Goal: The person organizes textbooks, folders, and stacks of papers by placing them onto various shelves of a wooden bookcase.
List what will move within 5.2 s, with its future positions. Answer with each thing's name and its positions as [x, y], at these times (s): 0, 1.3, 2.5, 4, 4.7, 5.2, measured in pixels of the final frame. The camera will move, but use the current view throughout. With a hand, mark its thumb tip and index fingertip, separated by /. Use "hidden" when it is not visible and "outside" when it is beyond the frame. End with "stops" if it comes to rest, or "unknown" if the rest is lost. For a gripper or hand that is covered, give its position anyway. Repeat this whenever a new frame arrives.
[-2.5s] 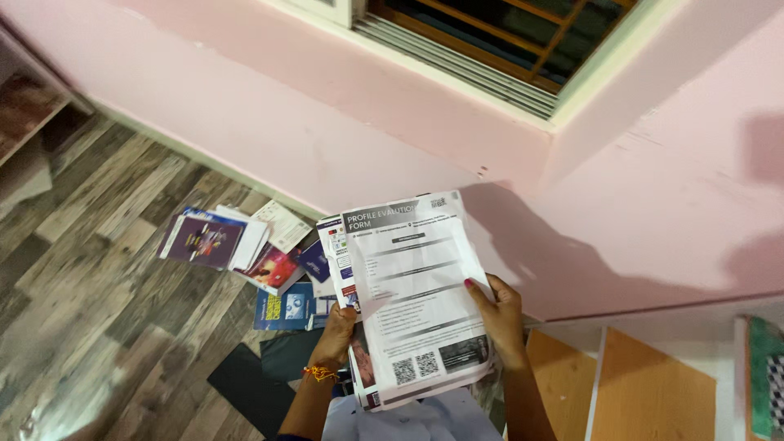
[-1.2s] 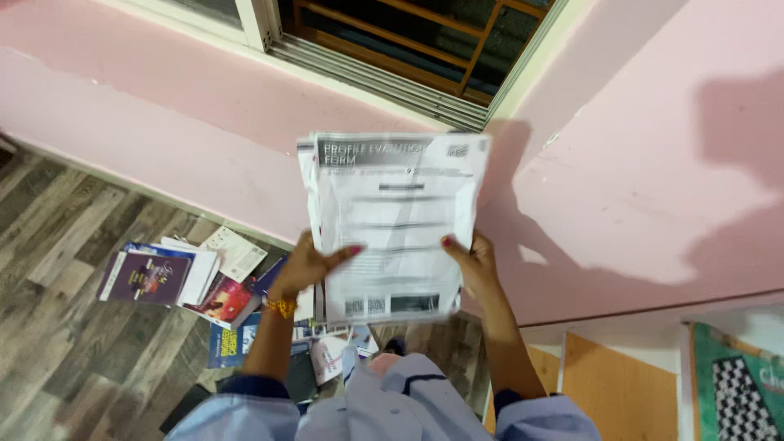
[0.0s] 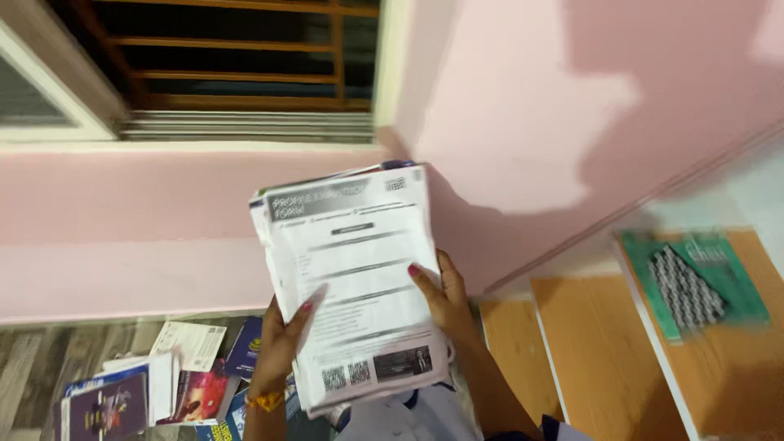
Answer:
stack of papers with white printed form on top: [355, 289] [747, 341] outside outside outside outside
left hand: [311, 301]/[303, 270] [678, 284]/[688, 279] [758, 259]/[772, 237] [778, 307]/outside [762, 308]/outside [764, 333]/outside
right hand: [417, 268]/[422, 245] [757, 396]/[755, 384] outside outside [780, 319]/outside [709, 369]/[714, 376]

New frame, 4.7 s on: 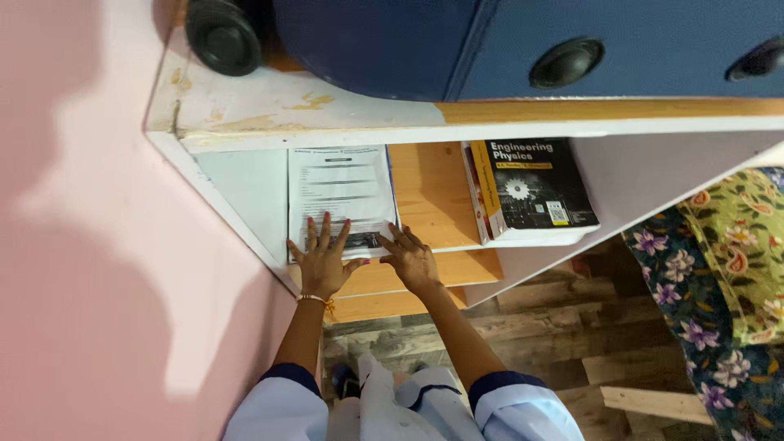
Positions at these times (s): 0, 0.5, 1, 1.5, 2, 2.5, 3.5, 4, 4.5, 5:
stack of papers with white printed form on top: [342, 198] [191, 218] stops
left hand: [367, 263]/[349, 223] [398, 336]/[374, 287] outside outside outside outside outside outside outside outside
right hand: [381, 260]/[379, 236] [424, 380]/[428, 365] outside outside outside outside outside outside outside unknown

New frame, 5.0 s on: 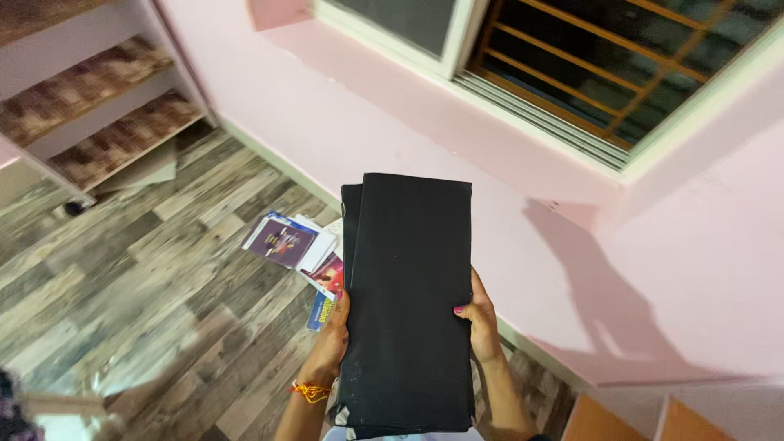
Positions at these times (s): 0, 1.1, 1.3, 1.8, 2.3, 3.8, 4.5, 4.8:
flat black folder: [352, 300] [511, 348] [542, 357] [627, 400] hidden hidden hidden hidden
glossy black folder: [412, 304] [566, 417] outside outside outside outside outside outside
left hand: [342, 293]/[358, 288] [544, 362]/[553, 377] [617, 386]/[624, 390] [745, 417]/outside outside outside outside outside
right hand: [458, 305]/[462, 259] outside outside outside outside outside outside outside

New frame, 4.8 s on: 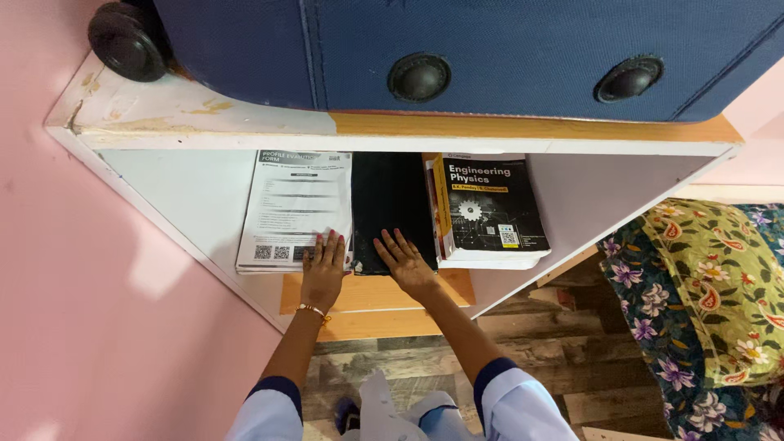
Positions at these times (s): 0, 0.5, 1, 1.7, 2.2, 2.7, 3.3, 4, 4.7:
glossy black folder: [393, 213] [392, 210] [402, 195] stops
left hand: [351, 270]/[341, 236] [353, 270]/[340, 236] [350, 304]/[325, 272] outside outside outside outside outside outside
right hand: [391, 270]/[377, 240] [381, 278]/[375, 238] [365, 287]/[363, 251] [362, 397]/[348, 371] outside outside outside outside outside

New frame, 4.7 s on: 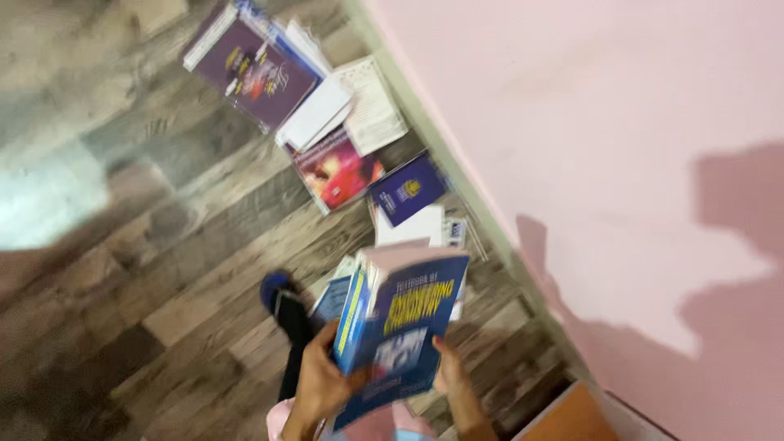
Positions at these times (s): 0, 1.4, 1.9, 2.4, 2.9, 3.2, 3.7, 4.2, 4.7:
blue Engineering Chemistry textbook: [398, 333] outside outside outside outside outside outside outside outside
left hand: [381, 371]/[361, 323] outside outside outside outside outside outside outside outside
right hand: [436, 339]/[418, 329] outside outside outside outside outside outside outside outside

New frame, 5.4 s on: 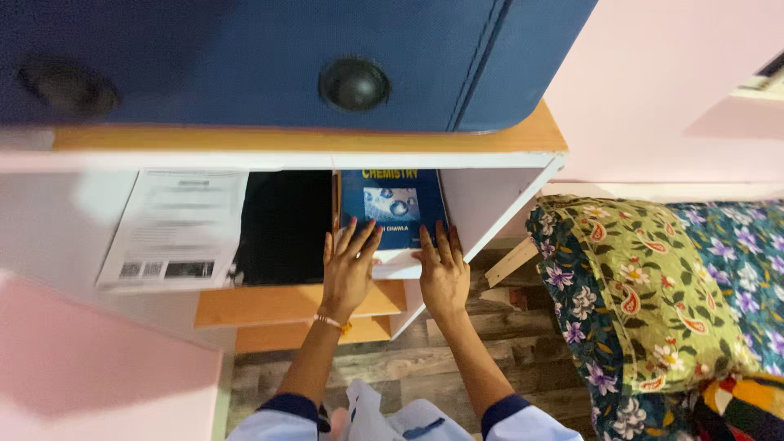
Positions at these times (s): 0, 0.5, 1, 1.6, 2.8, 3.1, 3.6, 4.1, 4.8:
blue Engineering Chemistry textbook: [391, 208] [394, 181] stops
purple and red Probability and Statistics textbook: hidden outside outside outside outside outside outside outside [388, 416]
left hand: [377, 260]/[381, 227] outside outside outside outside outside outside outside outside
right hand: [417, 250]/[423, 226] [380, 389]/[380, 357] outside outside outside outside outside outside outside

